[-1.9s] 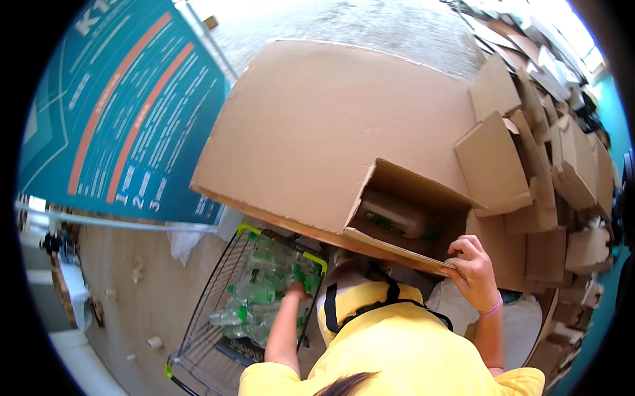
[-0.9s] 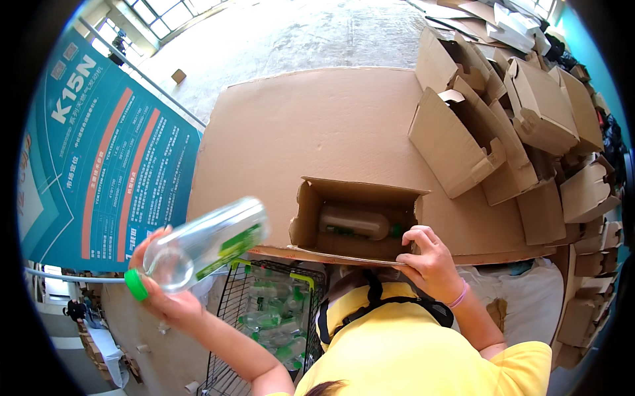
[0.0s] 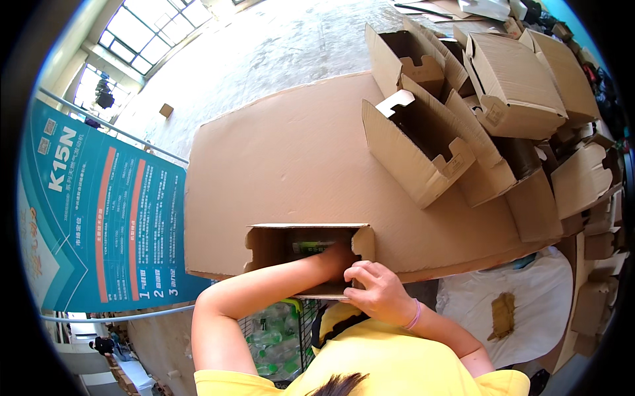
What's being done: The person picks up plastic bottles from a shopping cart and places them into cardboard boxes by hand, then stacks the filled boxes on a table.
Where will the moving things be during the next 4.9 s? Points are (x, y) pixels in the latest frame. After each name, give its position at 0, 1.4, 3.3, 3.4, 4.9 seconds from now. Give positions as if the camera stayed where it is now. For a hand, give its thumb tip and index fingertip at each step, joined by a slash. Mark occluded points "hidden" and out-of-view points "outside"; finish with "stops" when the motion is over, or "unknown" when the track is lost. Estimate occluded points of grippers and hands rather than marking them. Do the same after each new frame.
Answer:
brown cardboard box: (308, 257) (311, 258) (276, 228) (272, 226) (191, 135)
left hand: (356, 273)/(354, 268) (285, 262)/(265, 234) (310, 268)/(281, 248) (306, 263)/(276, 244) (199, 147)/(186, 137)
right hand: (349, 300)/(354, 294) (362, 260)/(378, 232) (311, 232)/(313, 220) (306, 228)/(310, 216) (331, 242)/(321, 223)

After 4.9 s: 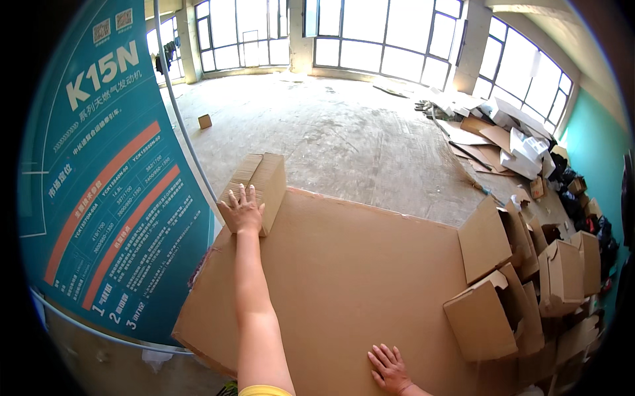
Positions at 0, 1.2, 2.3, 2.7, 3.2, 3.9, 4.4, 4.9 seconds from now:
brown cardboard box: (487, 317) (486, 318) (400, 389) (402, 389) (399, 389) outside (408, 394) (406, 393)
clear plastic bottle with green cap: hidden hidden outside outside outside (420, 394) (391, 381) (370, 370)
left hand: (253, 208)/(245, 188) outside/(307, 395) outside outside outside (415, 392)/(409, 374) (359, 376)/(359, 368) (376, 389)/(372, 384)
right hand: (370, 373)/(368, 354) (482, 335)/(490, 327) outside outside outside outside stops

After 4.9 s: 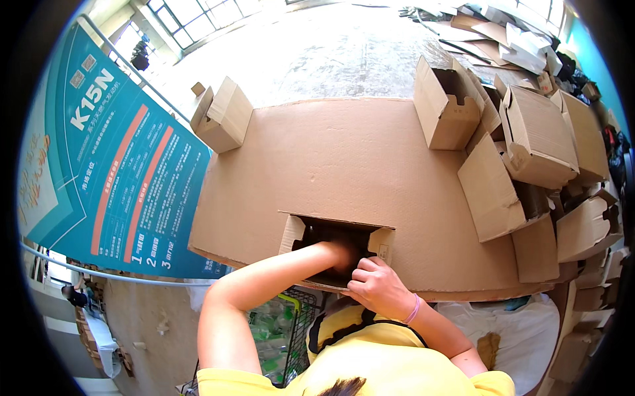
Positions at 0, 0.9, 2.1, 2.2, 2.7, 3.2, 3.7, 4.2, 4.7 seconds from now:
clear plastic bottle with green cap: hidden hidden (258, 324) (247, 316) (262, 239) (336, 261) (333, 266) (331, 271) (336, 256)
left hand: (344, 266)/(344, 263) (231, 260)/(237, 253) (270, 326)/(253, 316) (259, 315)/(238, 305) (258, 258)/(219, 205) (336, 270)/(353, 255) (365, 281)/(368, 271) (357, 272)/(361, 263) (297, 266)/(290, 243)
right hand: (347, 294)/(357, 292) (357, 281)/(363, 279) (355, 282)/(361, 277) (354, 282)/(359, 277) (355, 283)/(359, 277) (360, 284)/(364, 283) (358, 289)/(363, 287) (358, 287)/(358, 278) (369, 278)/(372, 260)

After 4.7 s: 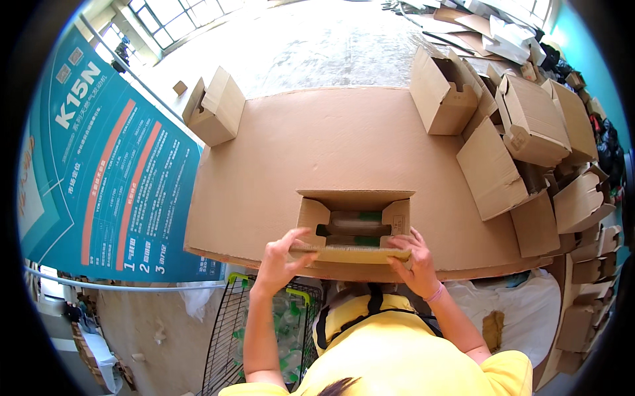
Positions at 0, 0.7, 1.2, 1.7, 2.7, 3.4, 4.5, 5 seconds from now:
brown cardboard box: (354, 228) (357, 231) (331, 221) (313, 218) (253, 113) (248, 95) stops
brown cardboard box: (497, 172) (497, 172) (497, 172) (497, 172) (497, 172) (497, 172) (497, 172) (475, 179)
left hand: (316, 253)/(306, 229) (338, 237)/(340, 198) (341, 277)/(314, 236) (349, 256)/(319, 236) (264, 124)/(249, 118) (258, 104)/(243, 96) (240, 265)/(231, 257) (237, 298)/(235, 296)
right hand: (389, 259)/(391, 241) (401, 241)/(416, 220) (371, 169)/(364, 160) (341, 159)/(328, 167) (374, 251)/(370, 230) (375, 250)/(369, 230) (500, 186)/(512, 165) (472, 198)/(474, 198)

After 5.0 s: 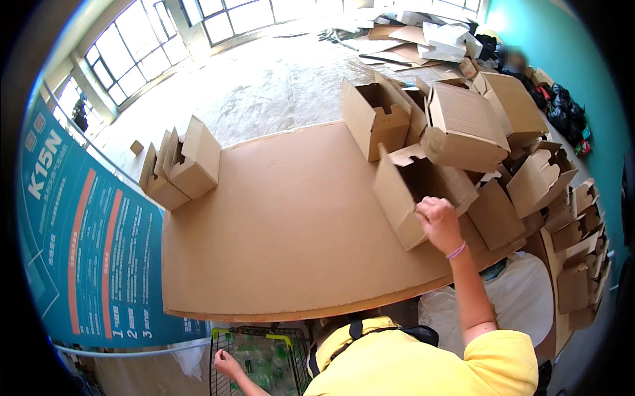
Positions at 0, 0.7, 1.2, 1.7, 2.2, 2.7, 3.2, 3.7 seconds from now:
brown cardboard box: (419, 195) (313, 263) (326, 282) (319, 282) (317, 281) (319, 278) (319, 274) (320, 271)
clear plastic bottle with green cap: hidden (251, 388) (248, 389) (192, 352) (333, 275) (334, 279) (323, 270) (323, 270)
left hand: (224, 352)/(222, 350) (258, 378)/(250, 388) (253, 377)/(259, 374) (203, 371)/(193, 329) (324, 298)/(323, 262) (321, 279)/(325, 269) (268, 277)/(265, 263) (261, 352)/(254, 355)
right hand: (418, 215)/(420, 214) (358, 306)/(349, 304) (365, 315)/(360, 309) (357, 314)/(359, 312) (350, 312)/(352, 310) (348, 318)/(346, 316) (352, 312)/(351, 309) (350, 303)/(353, 298)

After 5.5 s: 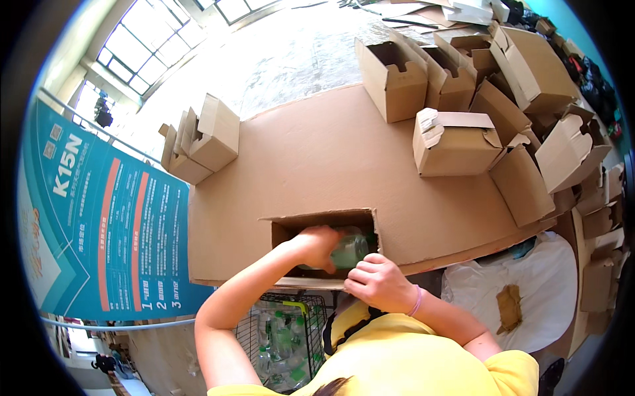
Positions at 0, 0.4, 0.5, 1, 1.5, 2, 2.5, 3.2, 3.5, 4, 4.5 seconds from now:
brown cardboard box: (322, 247) (326, 247) (325, 247) (326, 246) (319, 250) (331, 242) (335, 247) (297, 231) (295, 223) (246, 148) (244, 120)
clear plastic bottle with green cap: (339, 251) (342, 256) (344, 258) (348, 264) (348, 264) hidden hidden hidden hidden hidden hidden
left hand: (332, 272)/(344, 239) (350, 265)/(347, 261) (356, 268)/(351, 265) (353, 255)/(352, 253) (297, 281)/(293, 255) (275, 213)/(259, 187) (318, 277)/(313, 235) (334, 266)/(306, 250) (330, 254)/(304, 240) (270, 153)/(253, 148) (262, 121)/(247, 116)
right hand: (355, 288)/(357, 287) (350, 290)/(355, 289) (351, 290)/(356, 290) (357, 289)/(360, 288) (376, 274)/(389, 248) (373, 247)/(382, 221) (392, 235)/(390, 221) (314, 166)/(306, 165) (320, 190)/(318, 187) (324, 238)/(320, 217) (362, 258)/(352, 241)

